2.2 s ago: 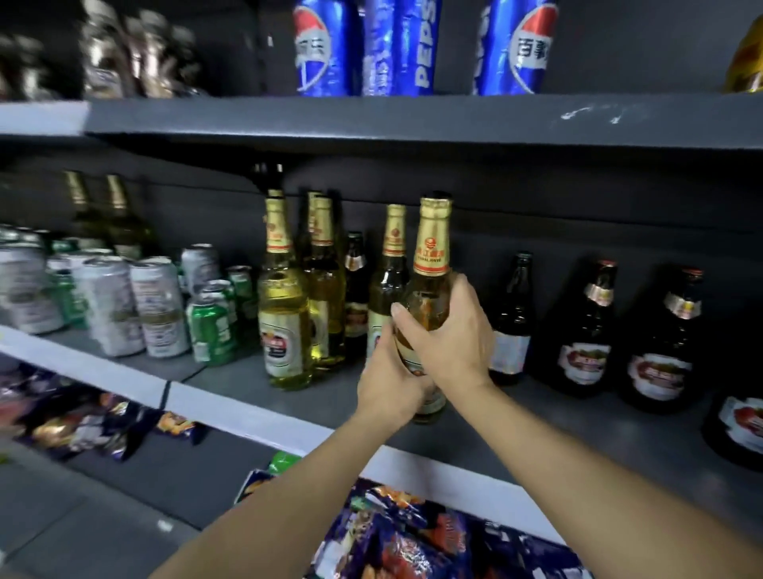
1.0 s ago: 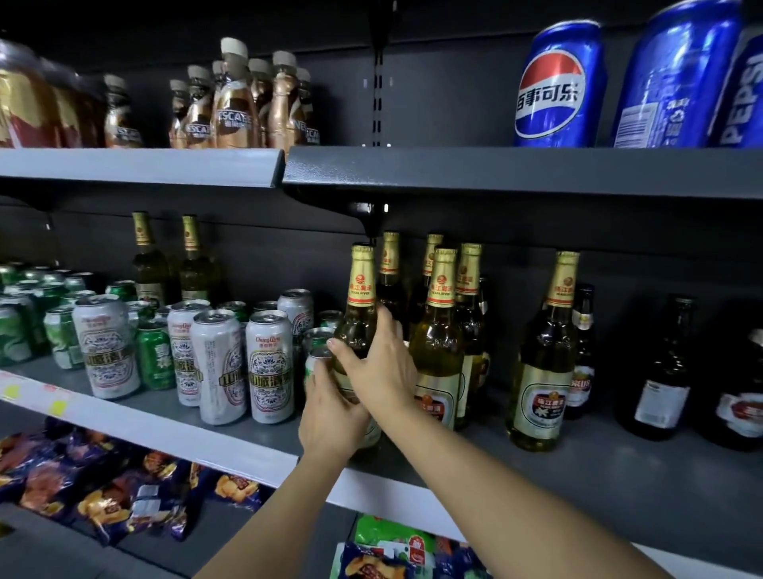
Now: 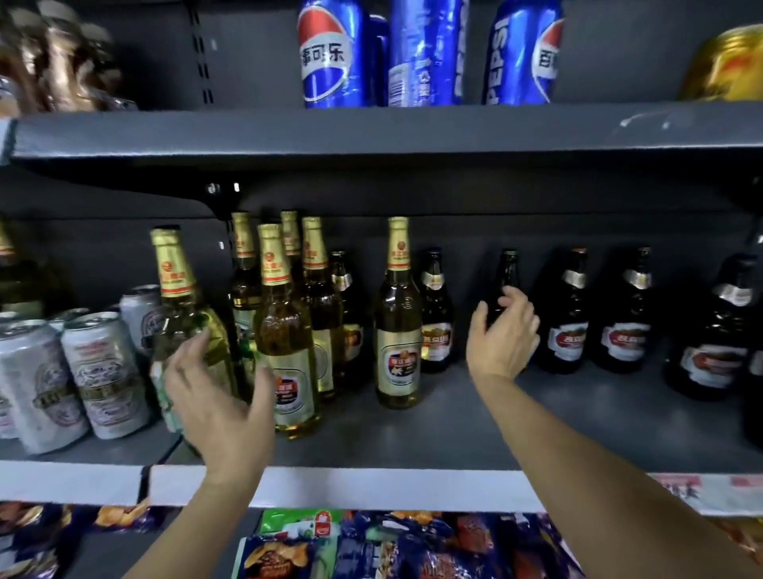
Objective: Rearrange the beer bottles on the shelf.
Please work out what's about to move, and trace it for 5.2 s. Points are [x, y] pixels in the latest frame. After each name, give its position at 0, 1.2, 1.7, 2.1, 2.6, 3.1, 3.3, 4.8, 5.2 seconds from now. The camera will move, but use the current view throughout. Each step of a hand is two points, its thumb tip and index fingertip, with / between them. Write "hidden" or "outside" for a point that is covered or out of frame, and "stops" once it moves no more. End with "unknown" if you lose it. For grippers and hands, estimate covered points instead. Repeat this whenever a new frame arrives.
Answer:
dark beer bottle with green cap: [507, 298] [492, 319] [495, 315] [499, 314] [499, 317] [504, 313] stops
dark beer bottle with blue cap: [715, 332] [715, 332] [715, 332] [715, 332] [715, 332] [715, 321] [710, 333] [722, 302] [722, 302]
left hand: [256, 362]/[204, 335] [493, 357]/[463, 322] [499, 352]/[472, 321] [510, 349]/[475, 321] [516, 348]/[478, 322] [536, 360]/[505, 318] [551, 357]/[524, 318] unknown
right hand: [481, 303]/[499, 291] [489, 288]/[496, 271] [498, 309]/[500, 278] [584, 265]/[590, 266] [550, 297]/[568, 281] [701, 269]/outside [708, 291]/[739, 276] unknown

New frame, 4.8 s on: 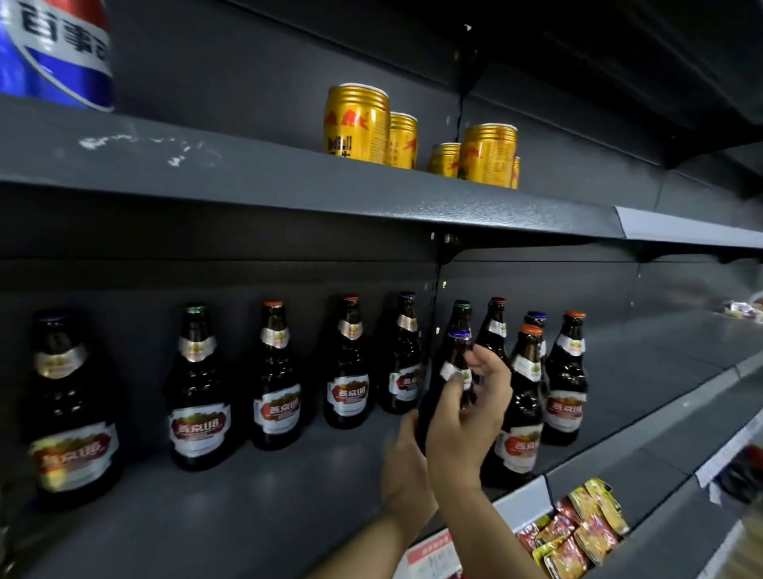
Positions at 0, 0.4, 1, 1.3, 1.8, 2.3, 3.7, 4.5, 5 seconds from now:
dark beer bottle with orange cap: [521, 408] [521, 408] [521, 408] [520, 402] [422, 407] [292, 405] [282, 402] stops
dark beer bottle with green cap: [460, 320] [460, 320] [460, 320] [460, 320] [460, 320] [460, 320] [427, 375] stops
dark beer bottle with blue cap: [538, 334] [538, 334] [538, 334] [538, 334] [538, 334] [538, 334] [538, 334] [519, 383] [345, 429]

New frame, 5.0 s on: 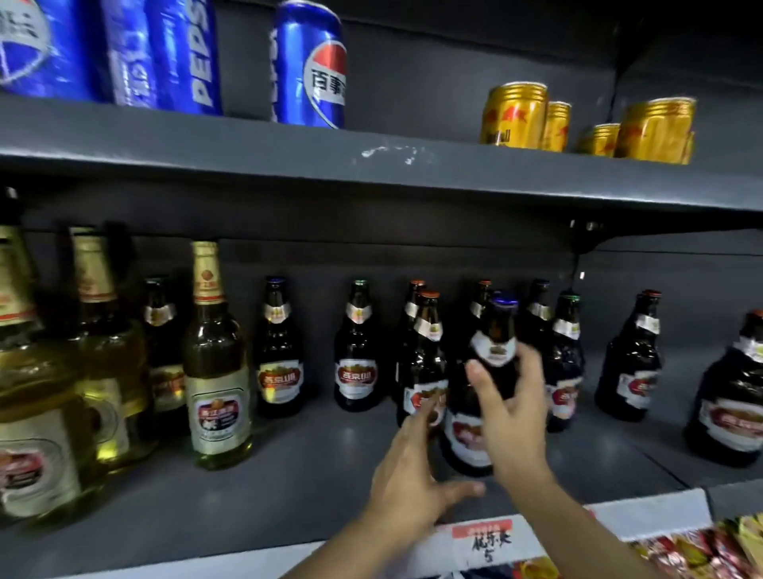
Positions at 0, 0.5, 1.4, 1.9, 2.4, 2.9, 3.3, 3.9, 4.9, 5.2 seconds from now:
tall golden beer bottle with gold foil neck: [216, 361] [216, 361] [216, 361] [216, 361] [216, 361] [210, 364] [209, 360] outside outside outside
dark beer bottle with blue cap: [486, 388] [352, 377] [360, 372] stops
dark beer bottle with orange cap: [737, 392] [737, 392] [743, 379] [686, 416] [450, 370] [297, 376] [287, 372] [281, 380] stops
left hand: [494, 490]/[444, 392] [368, 439]/[346, 398] [433, 402]/[403, 379] [397, 407]/[381, 388] [242, 387]/[159, 366] [244, 405]/[198, 382] [244, 406]/[196, 381] outside outside outside
right hand: [478, 363]/[494, 345] [337, 352]/[353, 336] [711, 371]/outside [655, 392]/[687, 392] [382, 402]/[439, 356] [250, 384]/[314, 356] [257, 373]/[317, 341] outside/[54, 369] outside outside

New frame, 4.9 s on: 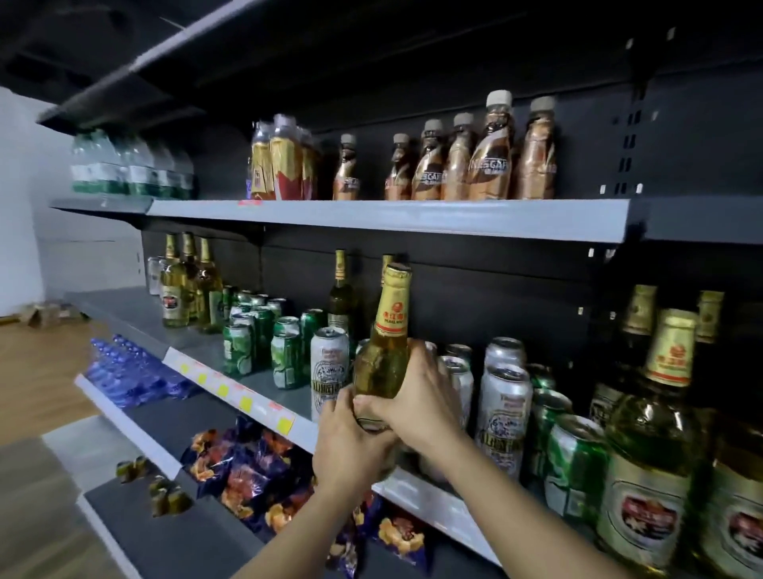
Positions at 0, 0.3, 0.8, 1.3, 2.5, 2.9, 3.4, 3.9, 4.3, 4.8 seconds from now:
tall golden beer bottle with gold foil neck: [384, 364] [386, 364] [376, 351] stops
left hand: [404, 422]/[365, 388] [411, 402]/[375, 384] [398, 387]/[359, 365] [363, 388]/[345, 350] [362, 389]/[360, 364] [536, 488]/[542, 459] unknown
right hand: [353, 391]/[400, 340] [362, 351]/[394, 331] [361, 338]/[386, 318] [367, 342]/[382, 319] [396, 330]/[420, 305] [559, 412]/[564, 386] unknown

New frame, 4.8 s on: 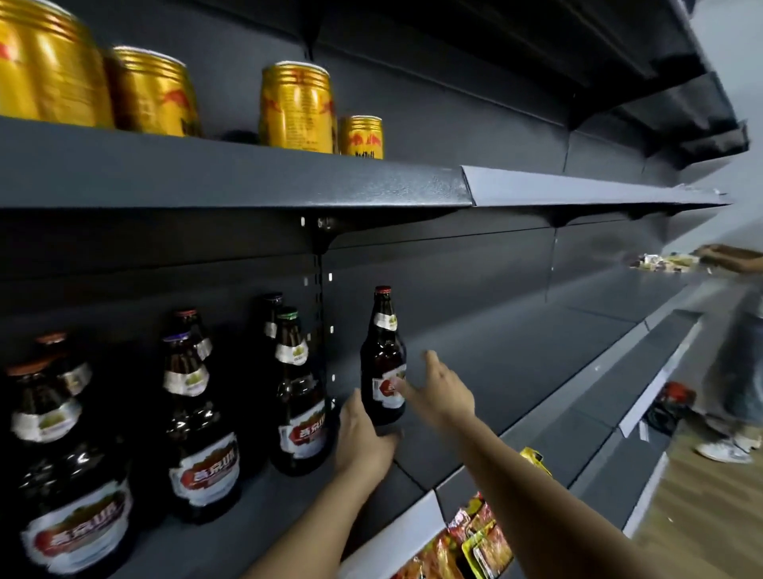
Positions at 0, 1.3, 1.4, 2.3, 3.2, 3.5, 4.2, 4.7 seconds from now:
dark beer bottle with red cap: [383, 357] [340, 435] [243, 499] hidden hidden hidden hidden hidden
left hand: [398, 432]/[359, 388] [365, 478]/[322, 438] [282, 550]/[234, 493] outside unknown
right hand: [394, 377]/[423, 359] [313, 490]/[357, 425] outside/[269, 440] unknown

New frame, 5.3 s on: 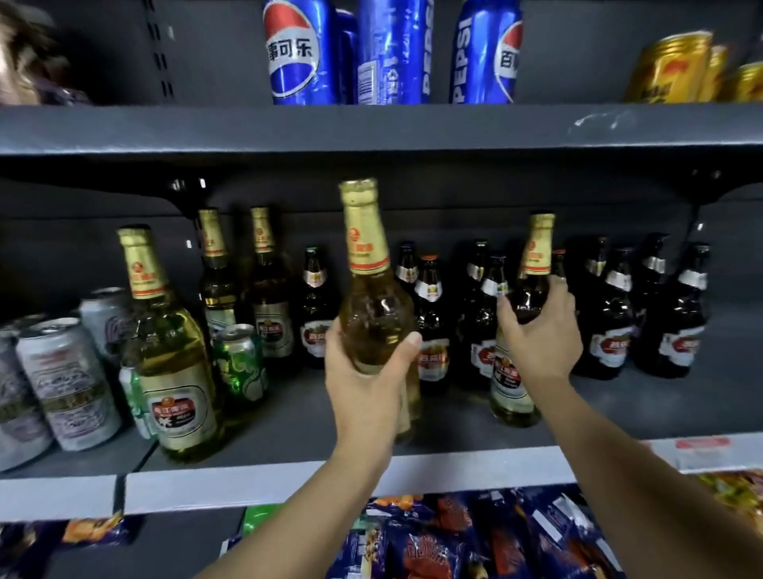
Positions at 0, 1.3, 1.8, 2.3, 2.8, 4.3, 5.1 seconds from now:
tall golden beer bottle with gold foil neck: [526, 322] [524, 320] [524, 320] [524, 320] [524, 320] [526, 324] outside
tall golden beer bottle with gold foil neck: [377, 316] [464, 326] [464, 326] [464, 326] [464, 326] [436, 339] outside
dark beer bottle with red cap: [336, 320] [336, 320] [328, 316] [329, 320] [333, 329] [356, 330] hidden
dark beer bottle with green cap: [316, 310] [316, 310] [324, 310] [336, 307] [333, 267] [333, 267] hidden
left hand: [412, 339]/[365, 311] [313, 322]/[297, 301] [332, 280]/[317, 273] [350, 284]/[332, 264] [372, 370]/[345, 322] [484, 359]/[430, 323] outside
right hand: [502, 294]/[549, 278] [332, 273]/[358, 266] [342, 284]/[357, 253] [339, 282]/[356, 256] [329, 277]/[354, 274] [497, 310]/[550, 274] outside

